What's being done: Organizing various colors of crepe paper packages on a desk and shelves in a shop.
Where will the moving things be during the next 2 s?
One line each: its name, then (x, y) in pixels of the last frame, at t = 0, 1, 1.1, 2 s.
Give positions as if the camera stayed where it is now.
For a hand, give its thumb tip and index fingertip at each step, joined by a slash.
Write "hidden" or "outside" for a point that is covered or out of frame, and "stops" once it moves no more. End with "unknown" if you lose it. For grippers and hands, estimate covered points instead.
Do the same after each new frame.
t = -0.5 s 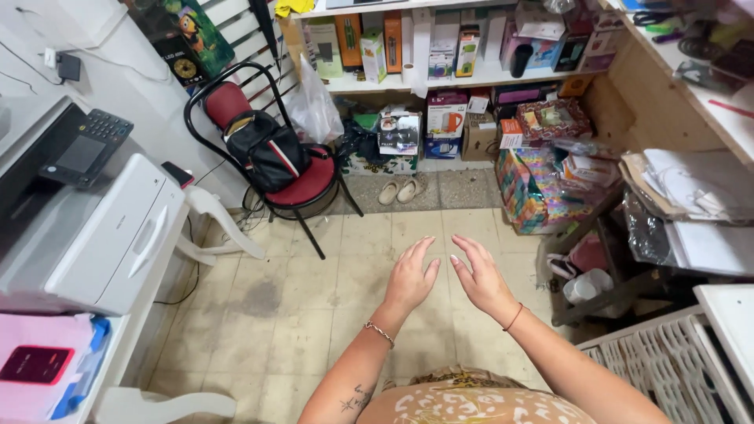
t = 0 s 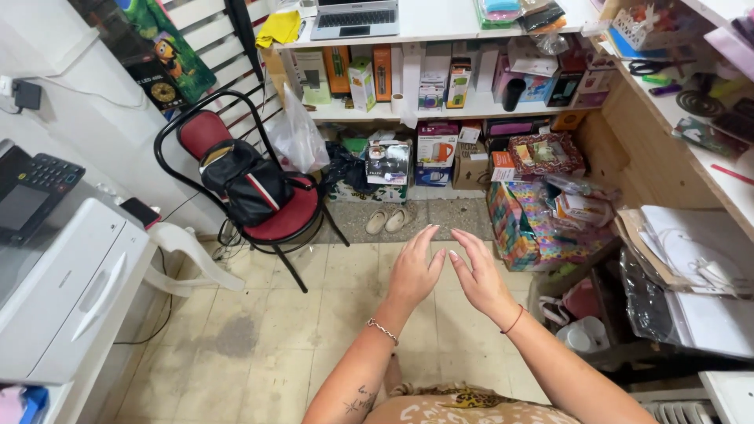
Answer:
left hand: (442, 251)/(438, 227) (453, 109)/(452, 95) (458, 102)/(457, 88) (481, 49)/(479, 39)
right hand: (452, 256)/(449, 232) (461, 111)/(462, 96) (467, 102)/(467, 87) (489, 51)/(490, 39)

